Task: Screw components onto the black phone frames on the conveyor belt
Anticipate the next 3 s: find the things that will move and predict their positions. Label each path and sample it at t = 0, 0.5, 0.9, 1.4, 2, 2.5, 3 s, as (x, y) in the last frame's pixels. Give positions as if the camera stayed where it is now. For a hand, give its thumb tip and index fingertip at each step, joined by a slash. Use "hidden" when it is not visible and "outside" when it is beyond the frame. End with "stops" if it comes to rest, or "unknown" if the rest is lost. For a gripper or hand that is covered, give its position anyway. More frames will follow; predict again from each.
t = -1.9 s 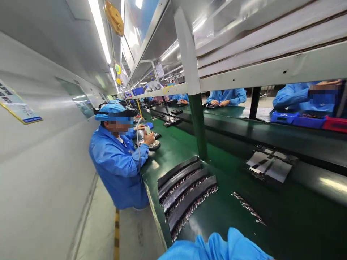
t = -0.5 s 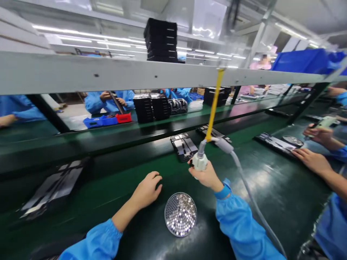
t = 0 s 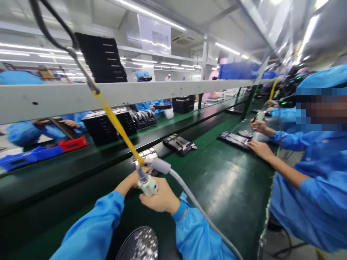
white electric screwdriver: (147, 184) (155, 171) (162, 173) (162, 173) (162, 173) (164, 172) (166, 168)
black phone frame: (125, 195) outside outside outside stops
right hand: (140, 197)/(145, 194) (146, 191)/(150, 182) (151, 187)/(159, 178) unknown

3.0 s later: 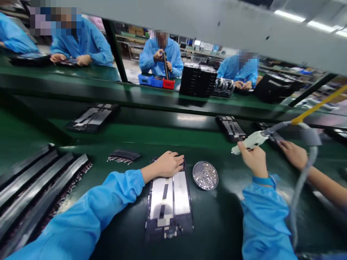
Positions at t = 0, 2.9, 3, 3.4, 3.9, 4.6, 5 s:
white electric screwdriver: (252, 142) (227, 181) (231, 185) (240, 199) (340, 169) (227, 154) (220, 158)
left hand: (183, 169)/(184, 165) (211, 193)/(211, 187) (211, 196)/(212, 189) (212, 210)/(211, 197) (173, 186)/(176, 173) (178, 188)/(180, 177) (182, 191)/(186, 180)

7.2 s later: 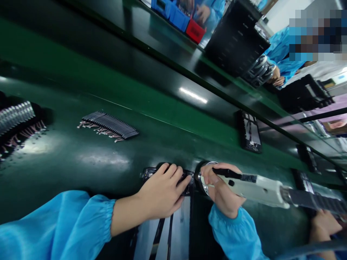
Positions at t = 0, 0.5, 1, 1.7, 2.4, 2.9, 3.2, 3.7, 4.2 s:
white electric screwdriver: (250, 187) (247, 184) (296, 199) (267, 184) (264, 185) (284, 221) (246, 208) (239, 207) (238, 207)
right hand: (214, 175)/(218, 169) (211, 174)/(214, 172) (250, 182)/(257, 175) (233, 175)/(239, 169) (230, 174)/(236, 168) (231, 197)/(240, 189) (210, 192)/(214, 185) (206, 193)/(209, 184) (204, 193)/(209, 189)

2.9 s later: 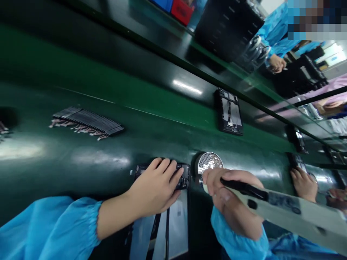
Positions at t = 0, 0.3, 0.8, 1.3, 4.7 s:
white electric screwdriver: (282, 211) (240, 200) (233, 200) (232, 200) (276, 147)
left hand: (180, 189)/(182, 170) (182, 191)/(182, 170) (182, 190)/(182, 170) (183, 190)/(182, 169) (116, 131)/(111, 131)
right hand: (224, 189)/(233, 180) (202, 186)/(206, 178) (198, 187)/(200, 178) (197, 186)/(201, 182) (258, 141)/(257, 142)

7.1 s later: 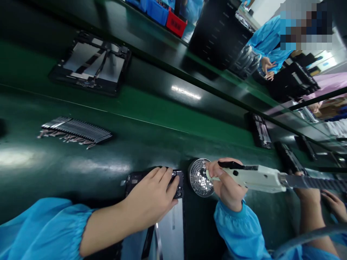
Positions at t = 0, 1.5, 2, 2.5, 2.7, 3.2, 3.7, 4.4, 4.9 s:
white electric screwdriver: (250, 177) (241, 192) (240, 190) (257, 183) (254, 180) (251, 178) (264, 191) (240, 220) (236, 220)
left hand: (176, 195)/(177, 178) (181, 200)/(181, 177) (180, 200)/(179, 180) (178, 197)/(180, 178) (177, 197)/(180, 177) (178, 198)/(180, 178) (179, 199)/(180, 177) stops
right hand: (219, 169)/(224, 162) (203, 179)/(206, 170) (195, 178)/(199, 173) (223, 173)/(229, 167) (220, 170)/(226, 165) (219, 169)/(225, 163) (226, 175)/(233, 164) (196, 200)/(199, 191) (194, 199)/(196, 190)

